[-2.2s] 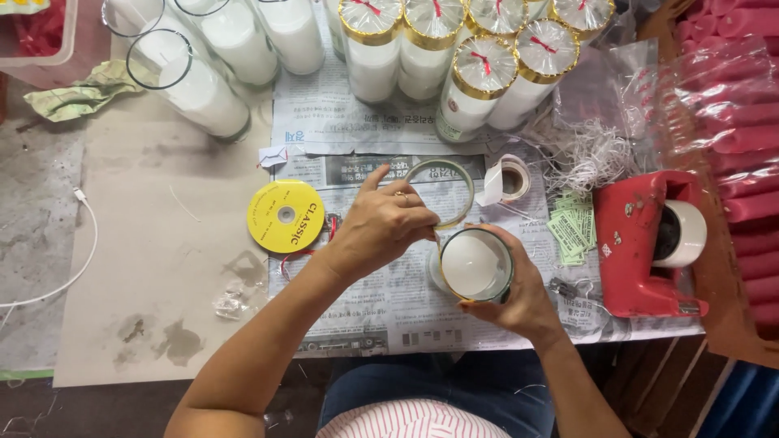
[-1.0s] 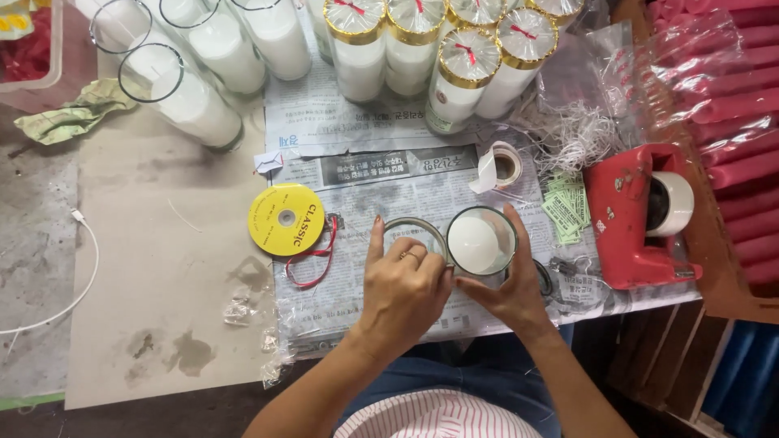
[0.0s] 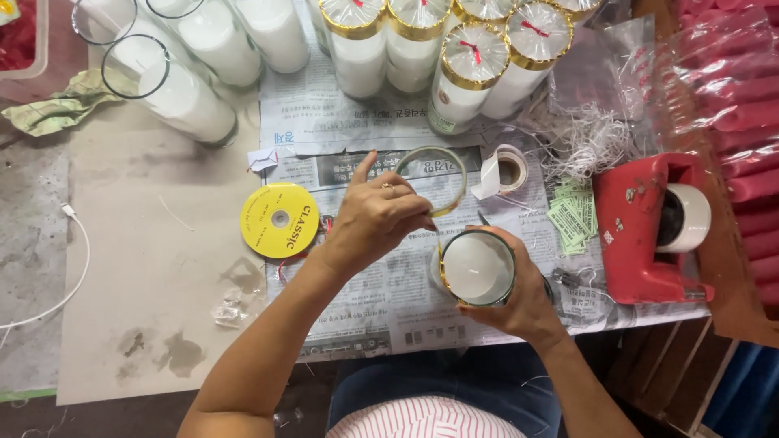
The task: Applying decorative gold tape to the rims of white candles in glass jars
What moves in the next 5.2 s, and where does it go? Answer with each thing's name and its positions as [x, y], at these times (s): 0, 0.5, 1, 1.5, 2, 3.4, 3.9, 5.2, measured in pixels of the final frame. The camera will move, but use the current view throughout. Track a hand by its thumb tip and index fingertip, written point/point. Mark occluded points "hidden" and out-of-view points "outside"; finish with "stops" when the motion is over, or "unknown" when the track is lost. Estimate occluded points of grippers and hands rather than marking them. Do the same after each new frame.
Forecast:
gold tape roll: [430, 181] [427, 204] [404, 247] [404, 256] [390, 171] [423, 207] [431, 199] [371, 196]
black-handled scissors: [547, 288] [547, 288] [547, 288] [547, 288] [547, 288] [514, 279] [592, 270] [516, 274]
left hand: [435, 220]/[427, 212] [437, 239]/[431, 231] [446, 281]/[431, 282] [446, 284]/[426, 291] [402, 212]/[394, 208] [437, 244]/[429, 247] [415, 239]/[423, 244] [469, 321]/[447, 242]
right hand: [456, 310]/[487, 229] [476, 303]/[476, 215] [485, 303]/[481, 220] [442, 288]/[516, 235] [448, 308]/[500, 238] [520, 297]/[525, 267] [632, 329]/[612, 247] [520, 283]/[518, 259]

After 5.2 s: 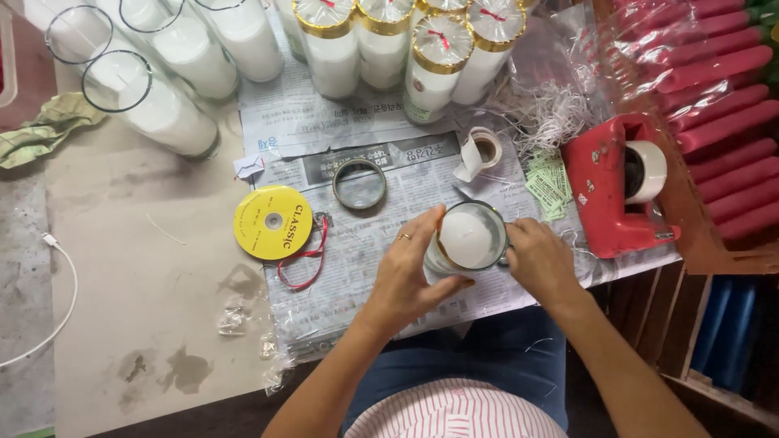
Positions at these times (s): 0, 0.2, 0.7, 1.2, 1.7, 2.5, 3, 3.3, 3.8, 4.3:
white candle in glass jar: [466, 238] [469, 238] [458, 212] stops
strip of clear tape: hidden hidden hidden [672, 261] [587, 293] [553, 296] [514, 291] [502, 277] [461, 250] [457, 239]
left hand: [472, 279]/[442, 208] [488, 279]/[449, 200] [480, 247]/[432, 181] [440, 261]/[387, 197] [469, 304]/[471, 292] [545, 298]/[542, 298] [506, 290]/[500, 293] [476, 289]/[467, 284] [432, 242]/[426, 242] [431, 230]/[426, 230]
right hand: [510, 250]/[505, 229] [534, 255]/[538, 228] [648, 207]/[644, 215] [677, 269]/[677, 268] [605, 291]/[597, 300] [598, 266]/[559, 263] [576, 284]/[529, 284] [520, 285]/[523, 277] [491, 252]/[494, 248] [486, 243]/[491, 238]

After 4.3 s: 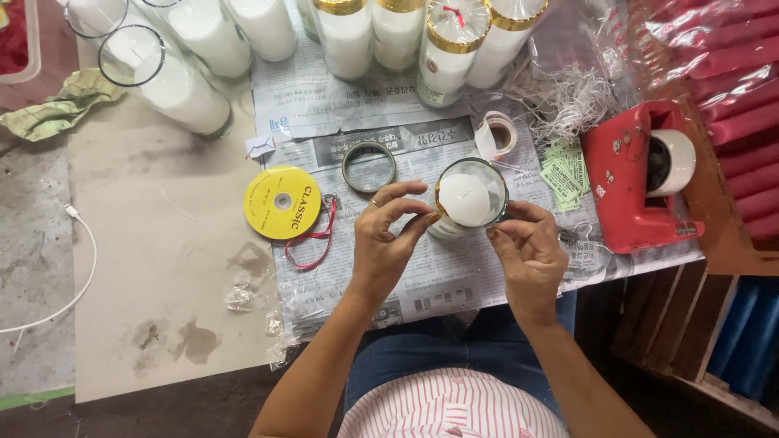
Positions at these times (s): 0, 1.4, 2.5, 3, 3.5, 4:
left hand: [437, 214]/[432, 214] [466, 223]/[469, 220] unknown
right hand: [494, 230]/[500, 225] [482, 228]/[480, 219] [546, 280]/[542, 265] [471, 264]/[501, 200] [635, 231]/[650, 209] [673, 202]/[674, 205]

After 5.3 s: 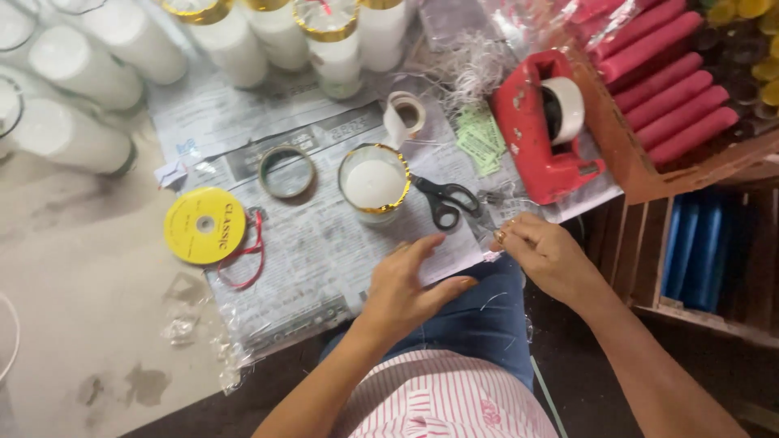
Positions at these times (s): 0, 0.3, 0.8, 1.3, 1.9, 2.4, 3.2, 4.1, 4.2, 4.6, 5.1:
strip of clear tape: [489, 227] [470, 236] [426, 253] [402, 246] [374, 221] [374, 211] [387, 212] hidden hidden hidden hidden
strip of clear tape: hidden hidden hidden hidden hidden hidden hidden hidden hidden [576, 144] [603, 184]
left hand: [467, 281]/[442, 237] [459, 258]/[446, 247] [412, 254]/[411, 255] [374, 248]/[372, 246] [341, 218]/[337, 216] [349, 205]/[342, 199] [344, 197]/[336, 197] [380, 207]/[362, 215] [391, 210]/[371, 219] [413, 208]/[388, 181] [339, 216]/[322, 198]
right hand: [503, 237]/[497, 252] [482, 245]/[481, 263] [495, 223]/[437, 230] [429, 243]/[429, 234] [404, 222]/[407, 217] [403, 214]/[408, 210] [424, 193]/[429, 187] [412, 204]/[408, 189] [480, 180]/[478, 159] [585, 150]/[583, 153] [613, 189]/[611, 188]

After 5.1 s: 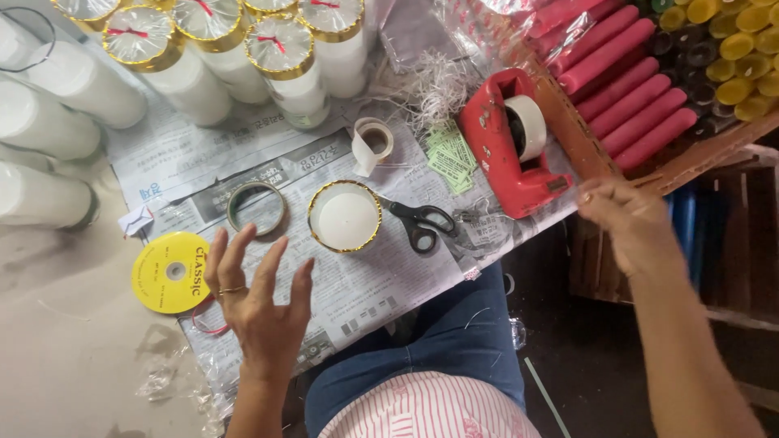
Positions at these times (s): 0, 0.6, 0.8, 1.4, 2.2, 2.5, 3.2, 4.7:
strip of clear tape: [573, 195] [501, 229] [458, 257] [371, 277] [369, 278] [351, 259] [356, 247] [354, 245]
left hand: [307, 257]/[287, 242] [359, 263]/[297, 191] [378, 253]/[318, 191] [363, 304]/[338, 284] [336, 292]/[332, 298] [317, 260]/[310, 259] [329, 243]/[323, 240] [351, 243]/[347, 248]
right hand: [583, 199]/[581, 198] [524, 239]/[517, 242] [476, 264]/[468, 271] [382, 267]/[385, 289] [400, 274]/[397, 266] [382, 257]/[385, 252] [384, 243]/[392, 238] [366, 242]/[358, 237]

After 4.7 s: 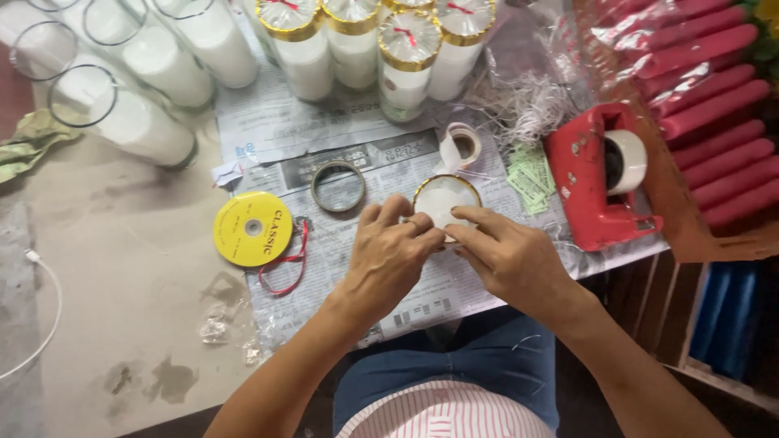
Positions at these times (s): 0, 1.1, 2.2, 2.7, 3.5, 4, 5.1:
clear plastic bag: hidden [536, 28] outside [539, 291] [427, 326] [425, 311] [443, 325]
left hand: [444, 236]/[438, 240] [351, 271]/[348, 254] [352, 286]/[350, 268] [466, 327]/[482, 284] [401, 331]/[398, 344] [443, 346]/[445, 341] [481, 374]/[483, 387]
right hand: [459, 238]/[452, 232] [508, 58]/[515, 58] outside [494, 325]/[482, 303] [465, 326]/[471, 326] [438, 309]/[448, 302] [443, 292]/[454, 274]

